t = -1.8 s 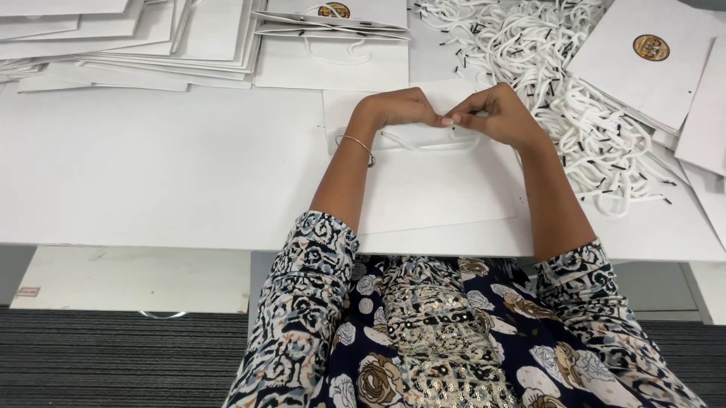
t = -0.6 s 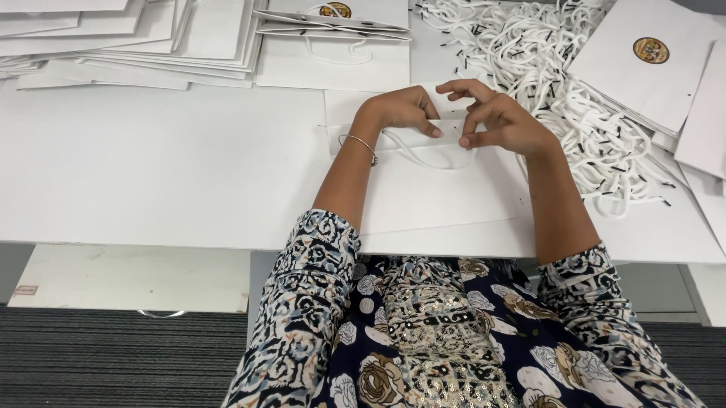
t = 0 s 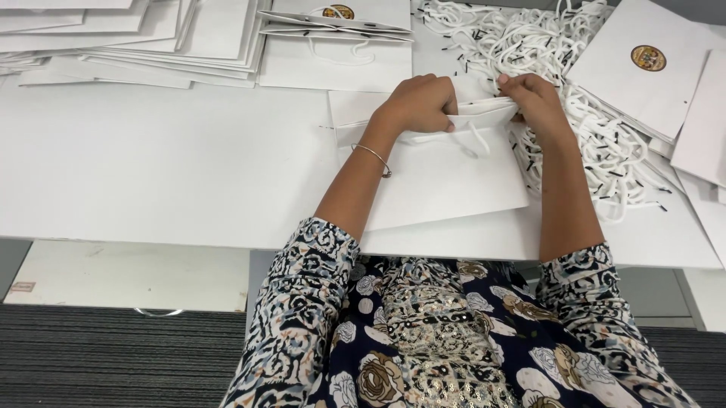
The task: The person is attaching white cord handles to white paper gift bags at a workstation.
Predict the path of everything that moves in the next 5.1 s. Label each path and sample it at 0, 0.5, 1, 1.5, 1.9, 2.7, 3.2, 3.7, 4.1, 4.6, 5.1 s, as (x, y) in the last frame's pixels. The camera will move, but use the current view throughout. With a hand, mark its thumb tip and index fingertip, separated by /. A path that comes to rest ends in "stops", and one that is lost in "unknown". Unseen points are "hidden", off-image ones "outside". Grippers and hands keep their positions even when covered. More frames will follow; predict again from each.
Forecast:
white paper gift bag: (437, 156) (471, 144) (523, 128) (515, 67) (464, 46) (344, 15) (349, 31) stops
white paper gift bag: (647, 68) (647, 68) (647, 68) (647, 68) (647, 68) (647, 68) (647, 68) (643, 53) (638, 49) (680, 24) (476, 97)
white cord handle: (476, 138) (499, 141) (561, 148) (546, 102) (478, 71) (356, 22) (358, 37) stops
left hand: (446, 132)/(445, 123) (473, 124)/(476, 118) (420, 60)/(384, 29) (403, 49)/(381, 53) (415, 34)/(420, 38) (381, 30)/(318, 35) (447, 85)/(414, 32) (460, 118)/(438, 85) (460, 118)/(437, 84) (460, 119)/(438, 86) outside
right hand: (503, 77)/(507, 89) (542, 83)/(516, 89) (591, 99)/(597, 101) (611, 75)/(596, 53) (538, 63)/(537, 44) (528, 66)/(541, 36) (653, 105)/(682, 116) (611, 103)/(671, 107) (632, 97)/(683, 98) (675, 73)/(683, 59) (560, 70)/(556, 62)

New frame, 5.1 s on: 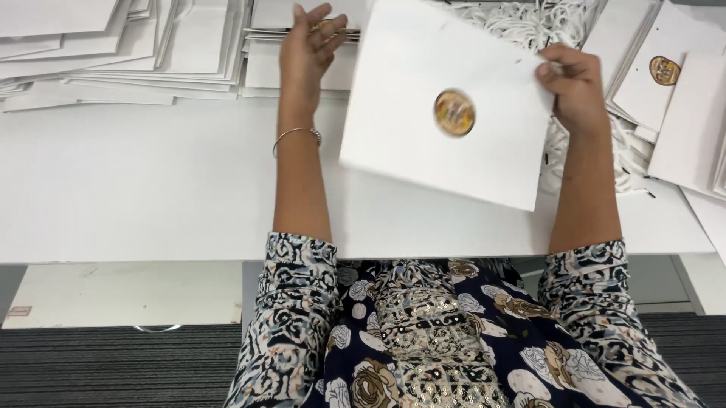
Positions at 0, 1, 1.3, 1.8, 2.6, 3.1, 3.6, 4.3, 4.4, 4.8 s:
white paper gift bag: (448, 108) (408, 168) (411, 159) (417, 149) (411, 148) (415, 156) stops
white cord handle: hidden hidden (491, 126) (429, 159) (424, 131) (402, 142) (399, 141) (402, 145) (402, 145) (407, 149)
left hand: (303, 9)/(332, 9) (379, 149)/(378, 117) (388, 140)/(385, 114) (401, 130)/(395, 105) (356, 105)/(363, 105) (368, 112)/(377, 109) (370, 111)/(378, 109) (379, 115)/(380, 113) (383, 117)/(381, 114) (386, 121)/(381, 114)
right hand: (538, 70)/(533, 63) (493, 148)/(486, 144) (499, 87)/(503, 87) (451, 115)/(450, 110) (434, 187)/(432, 182) (408, 135)/(404, 130) (387, 120)/(391, 113) (384, 125)/(396, 112) (385, 124)/(396, 111) (383, 120)/(399, 105)

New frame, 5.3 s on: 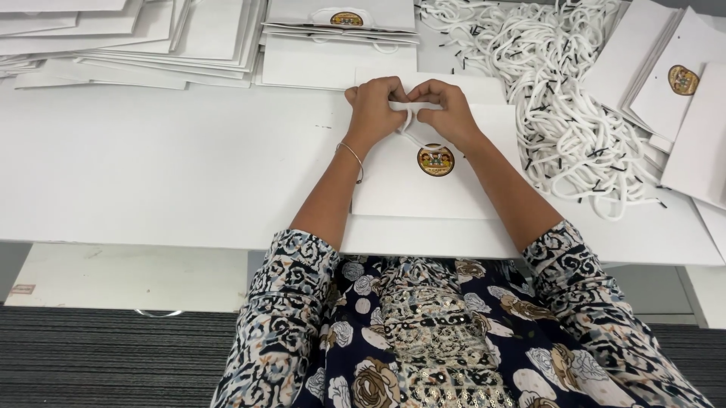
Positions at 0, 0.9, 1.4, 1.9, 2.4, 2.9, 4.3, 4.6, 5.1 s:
white paper gift bag: (434, 153) (435, 153) (439, 154) (437, 155) (437, 158) (438, 158) (455, 158) (456, 158) (433, 151)
white cord handle: (428, 147) (428, 142) (434, 143) (430, 137) (412, 118) (458, 100) (475, 155) (479, 147) (452, 142)
left hand: (404, 115)/(402, 107) (407, 110)/(411, 110) (413, 109)/(416, 108) (406, 116)/(403, 91) (400, 111)/(403, 87) (414, 131)/(411, 105) (480, 185)/(458, 111) (480, 177)/(465, 103) (447, 154)/(423, 104)
right hand: (417, 117)/(410, 99) (430, 119)/(413, 106) (443, 120)/(422, 106) (448, 111)/(432, 103) (408, 126)/(414, 123) (461, 87)/(460, 96) (468, 108)/(473, 104) (492, 79)/(493, 70) (485, 101)/(477, 79)

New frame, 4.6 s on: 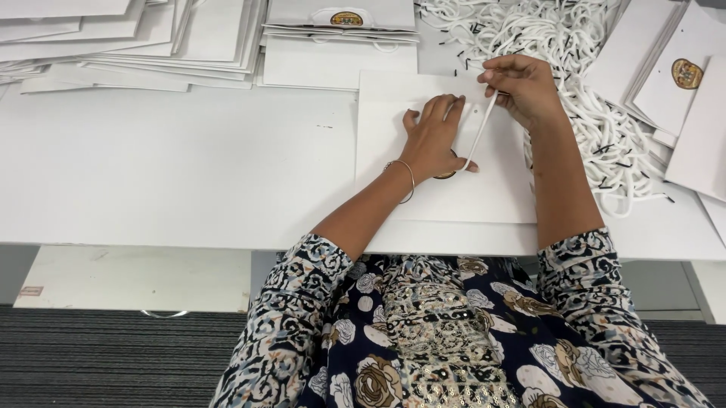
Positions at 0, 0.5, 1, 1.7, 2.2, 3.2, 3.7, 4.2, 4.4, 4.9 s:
white paper gift bag: (451, 156) (428, 150) stops
white cord handle: (474, 145) (447, 141) (447, 142) (448, 143) (449, 147) (446, 150) (444, 146) stops
left hand: (476, 176)/(459, 101) (442, 153)/(417, 103) (444, 147)/(416, 101) (447, 147)/(419, 103) (447, 143)/(422, 104) (435, 124)/(426, 109) (432, 123)/(427, 112) stops
right hand: (485, 77)/(486, 69) (479, 100)/(470, 77) (459, 104)/(460, 83) (458, 109)/(459, 87) (461, 107)/(463, 97) (451, 111)/(458, 106) (452, 109)/(458, 95) (452, 112)/(448, 101) (453, 111)/(452, 91) (451, 115)/(468, 109)

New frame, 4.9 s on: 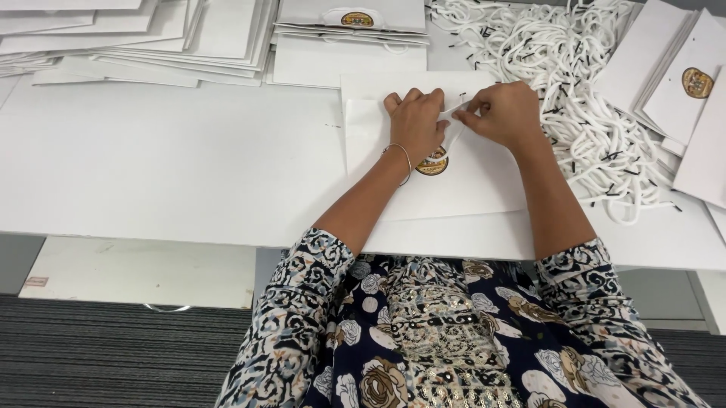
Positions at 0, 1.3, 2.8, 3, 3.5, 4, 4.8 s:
white paper gift bag: (437, 151) (435, 136) (444, 126) stops
white cord handle: (449, 145) (469, 161) (487, 169) (487, 170) (490, 172) stops
white cord handle: hidden hidden hidden hidden hidden (559, 92) (503, 66)
left hand: (443, 125)/(437, 114) (445, 126)/(458, 119) (464, 143)/(476, 120) (470, 152)/(486, 115) (467, 154)/(467, 116) (465, 156)/(462, 122) (465, 156)/(462, 122)
right hand: (461, 116)/(478, 110) (478, 114)/(479, 104) (487, 88)/(501, 89) (485, 91)/(499, 90) (566, 60)/(563, 59) (567, 76)/(568, 74) (534, 54)/(527, 57)

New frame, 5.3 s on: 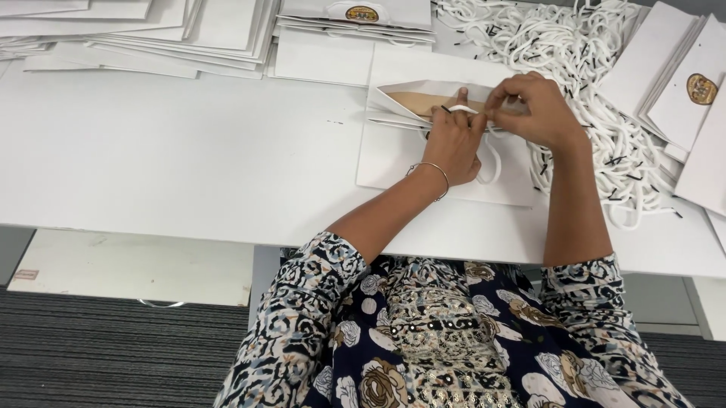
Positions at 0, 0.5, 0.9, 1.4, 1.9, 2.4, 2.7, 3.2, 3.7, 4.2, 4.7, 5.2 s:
white cord handle: (476, 111) (474, 104) (472, 99) (444, 67) (443, 75) (434, 87) (426, 92) (423, 89) (452, 57) (501, 15) (470, 74) (461, 76)
right hand: (494, 121)/(496, 112) (454, 107)/(455, 100) (446, 67)/(445, 66) (432, 78)/(423, 77) (446, 85)/(424, 77) (436, 93)/(426, 90) (426, 93)/(422, 90) (424, 70)/(422, 80) (461, 49)/(465, 31) (531, 2)/outside (499, 69)/(499, 36) (501, 105)/(491, 98)

